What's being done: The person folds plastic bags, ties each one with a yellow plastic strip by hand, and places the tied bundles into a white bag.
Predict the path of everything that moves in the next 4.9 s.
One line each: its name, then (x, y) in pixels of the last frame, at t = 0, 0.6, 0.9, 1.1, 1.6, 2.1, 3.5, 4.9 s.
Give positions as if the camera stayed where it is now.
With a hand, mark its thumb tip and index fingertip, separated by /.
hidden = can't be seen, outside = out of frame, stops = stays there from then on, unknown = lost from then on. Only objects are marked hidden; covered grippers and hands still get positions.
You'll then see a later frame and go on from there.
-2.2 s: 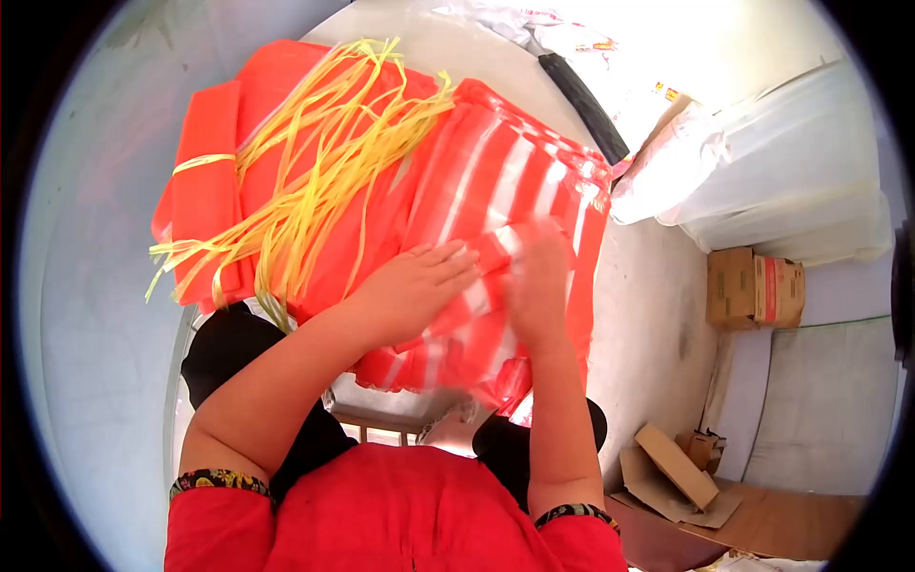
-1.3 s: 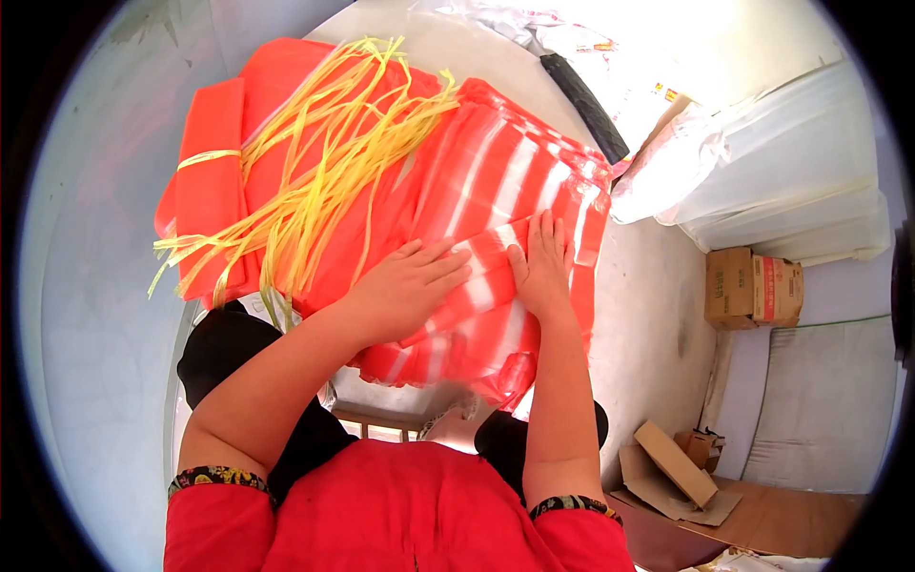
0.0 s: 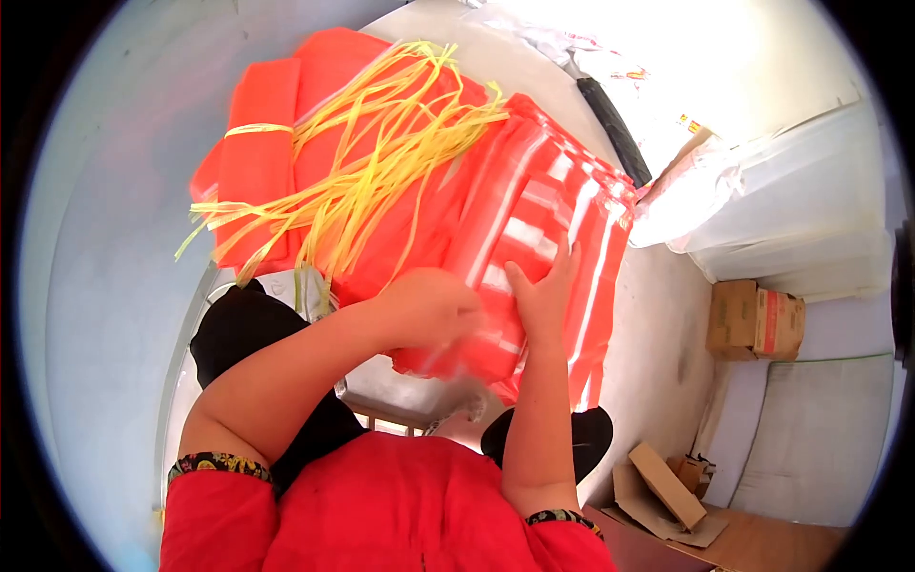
folded red-and-white striped plastic bag bundle: (515, 266) (521, 268) (523, 268) (522, 268) (531, 275) (516, 284) (515, 289) (494, 307)
yellow plastic strip: hidden hidden hidden hidden (413, 200) (491, 221) (535, 270) (514, 271)
left hand: (473, 324)/(468, 314) (401, 233)/(397, 232) (404, 222)/(394, 214) (376, 195)/(362, 183) (415, 210)/(407, 214) (503, 280)/(507, 278) (493, 278)/(478, 252) (521, 276)/(536, 257)
right hand: (508, 264)/(565, 232) (518, 264)/(574, 239) (524, 265)/(571, 245) (523, 264)/(568, 245) (553, 260)/(564, 245) (540, 264)/(566, 256) (558, 266)/(529, 252) (512, 270)/(500, 266)

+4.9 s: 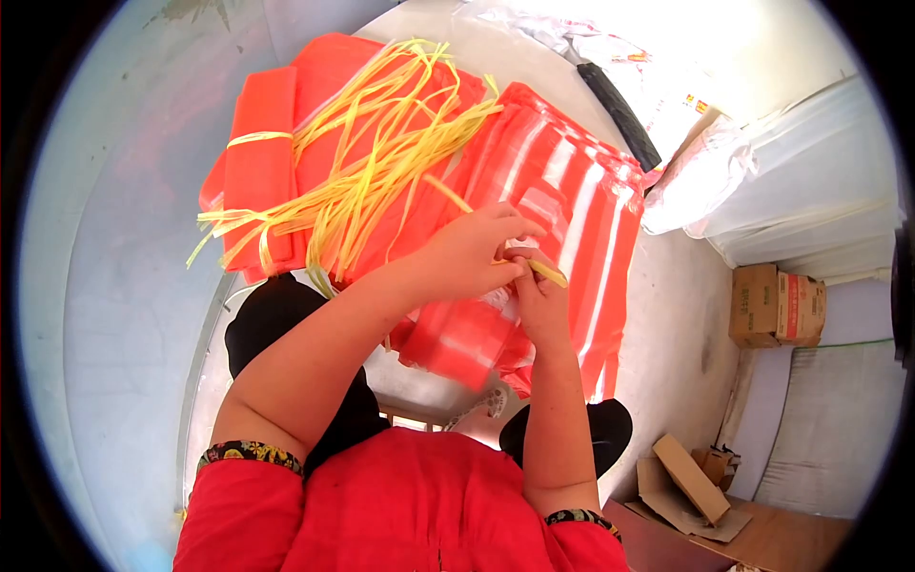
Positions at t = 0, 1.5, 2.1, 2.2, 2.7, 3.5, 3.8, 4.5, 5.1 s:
yellow plastic strip: (515, 259) (514, 266) (510, 278) (510, 278) (501, 271) (520, 265) (514, 259) (509, 270) (505, 274)
left hand: (520, 263)/(535, 243) (506, 258)/(497, 252) (492, 267)/(468, 247) (492, 267)/(469, 247) (494, 261)/(474, 251) (509, 273)/(514, 260) (509, 263)/(499, 262) (500, 270)/(494, 266) (487, 257)/(480, 254)
right hand: (513, 258)/(502, 254) (530, 276)/(528, 260) (530, 298)/(531, 282) (532, 292)/(531, 285) (517, 265)/(511, 270) (519, 264)/(518, 257) (507, 276)/(511, 265) (514, 275)/(515, 260) (517, 291)/(518, 285)

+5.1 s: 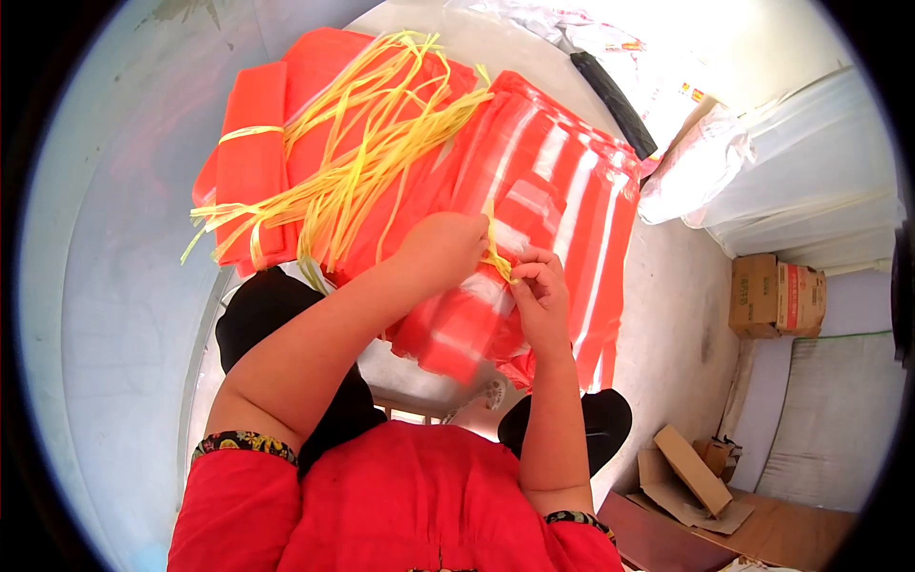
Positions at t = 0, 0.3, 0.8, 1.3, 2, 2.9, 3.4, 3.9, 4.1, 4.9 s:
folded red-and-white striped plastic bag bundle: (489, 279) (490, 279) (493, 282) (482, 272) (523, 288) (544, 275) (534, 268) (544, 279) (547, 281) (563, 284)
yellow plastic strip: (497, 262) (496, 264) (497, 266) (490, 248) (530, 263) (546, 254) (539, 253) (554, 281) (555, 279) (552, 269)
left hand: (479, 245)/(472, 242) (464, 238)/(461, 230) (483, 272)/(475, 258) (490, 244)/(497, 245) (517, 298)/(514, 259) (519, 291)/(518, 239) (506, 289)/(516, 258) (523, 293)/(507, 296) (525, 293)/(509, 300) (513, 276)/(516, 285)
right hand: (510, 279)/(510, 272) (513, 301)/(512, 296) (515, 296)/(536, 258) (545, 276)/(557, 228) (550, 289)/(568, 267) (562, 279)/(573, 249) (541, 219)/(533, 211) (554, 222)/(567, 238) (558, 218)/(569, 233) (630, 275)/(622, 263)

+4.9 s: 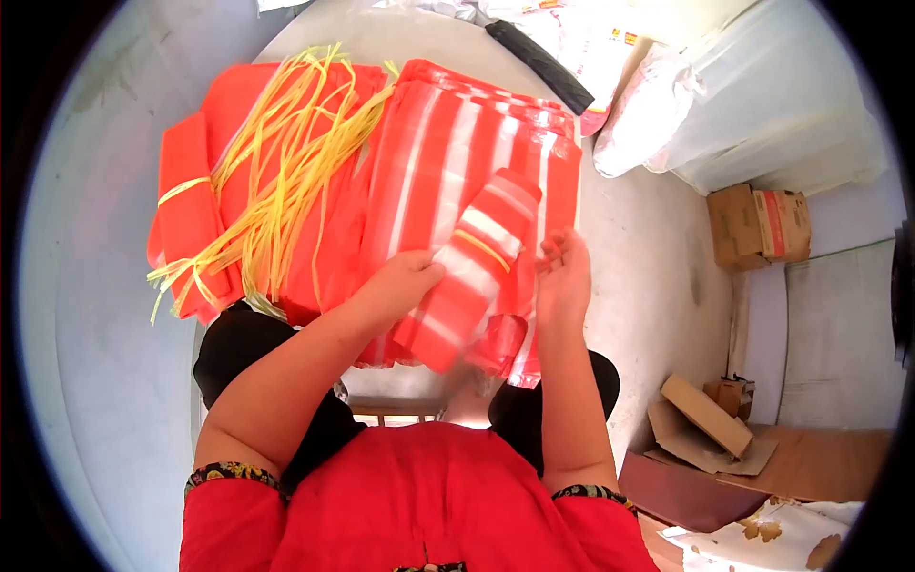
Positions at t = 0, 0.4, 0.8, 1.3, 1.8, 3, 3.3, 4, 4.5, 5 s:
folded red-and-white striped plastic bag bundle: (473, 266) (568, 362) (667, 445) (595, 452) (613, 439) (613, 439) (613, 439) hidden hidden hidden
yellow plastic strip: (483, 249) (534, 311) (651, 419) (565, 430) (556, 431) (556, 431) hidden hidden hidden hidden
left hand: (443, 266)/(451, 274) (487, 385)/(483, 382) (428, 420)/(428, 418) (393, 432)/(384, 430) (393, 412)/(385, 412) (391, 418)/(376, 417) (379, 421)/(367, 411) (391, 423)/(375, 410) (400, 415)/(384, 406) (394, 409)/(383, 402)
right hand: (571, 237)/(564, 225) (544, 357)/(555, 309) (643, 445)/(663, 426) (555, 451)/(571, 433) (528, 424)/(545, 411) (516, 429)/(526, 413) (550, 412)/(565, 405) (624, 360)/(601, 349) (635, 375)/(617, 362) (580, 346)/(584, 336)

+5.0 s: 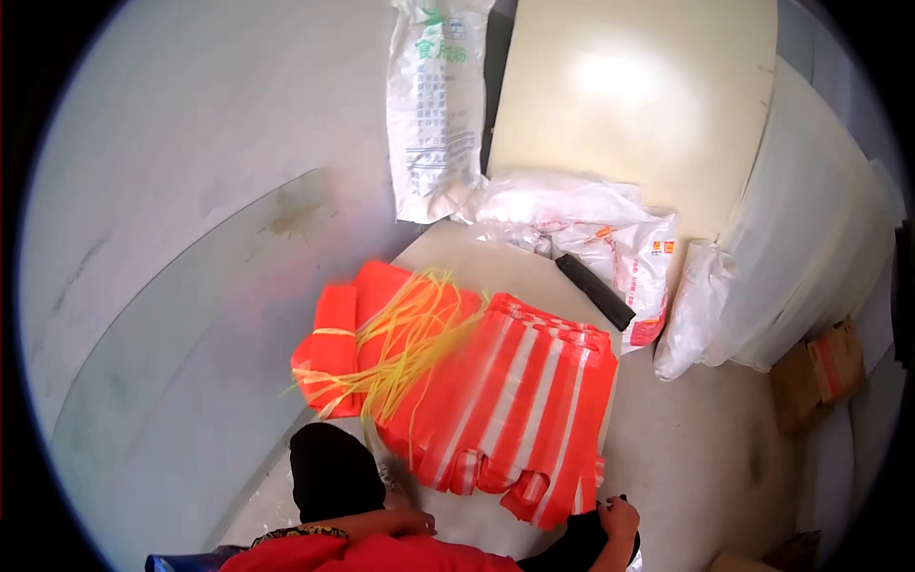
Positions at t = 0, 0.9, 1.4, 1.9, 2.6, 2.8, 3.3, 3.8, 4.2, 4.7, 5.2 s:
left hand: (436, 536)/(429, 532) (450, 491)/(444, 489) unknown

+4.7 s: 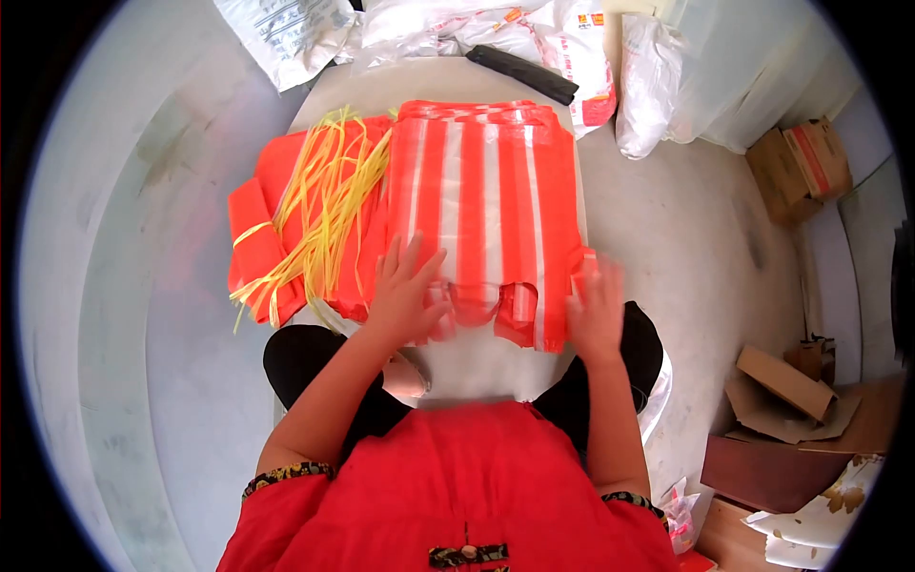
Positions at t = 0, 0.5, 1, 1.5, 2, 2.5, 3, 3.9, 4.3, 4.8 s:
red-and-white striped plastic bag: (480, 209) (480, 209) (480, 209) (480, 209) (480, 209) (480, 209) (480, 209) (467, 200) (461, 203) (451, 209)
left hand: (443, 301)/(442, 253) (449, 288)/(447, 231) (448, 285)/(444, 230) (439, 282)/(444, 231) (446, 280)/(446, 231) (451, 276)/(471, 243) (471, 281)/(478, 273) (382, 237)/(382, 228) (394, 292)/(380, 266) (394, 302)/(385, 271)
right hand: (572, 295)/(586, 263) (517, 265)/(528, 231) (518, 265)/(528, 230) (517, 267)/(528, 231) (518, 268)/(528, 232) (517, 266)/(528, 230) (484, 288)/(485, 255) (496, 242)/(491, 246) (472, 276)/(472, 266) (402, 342)/(387, 337)

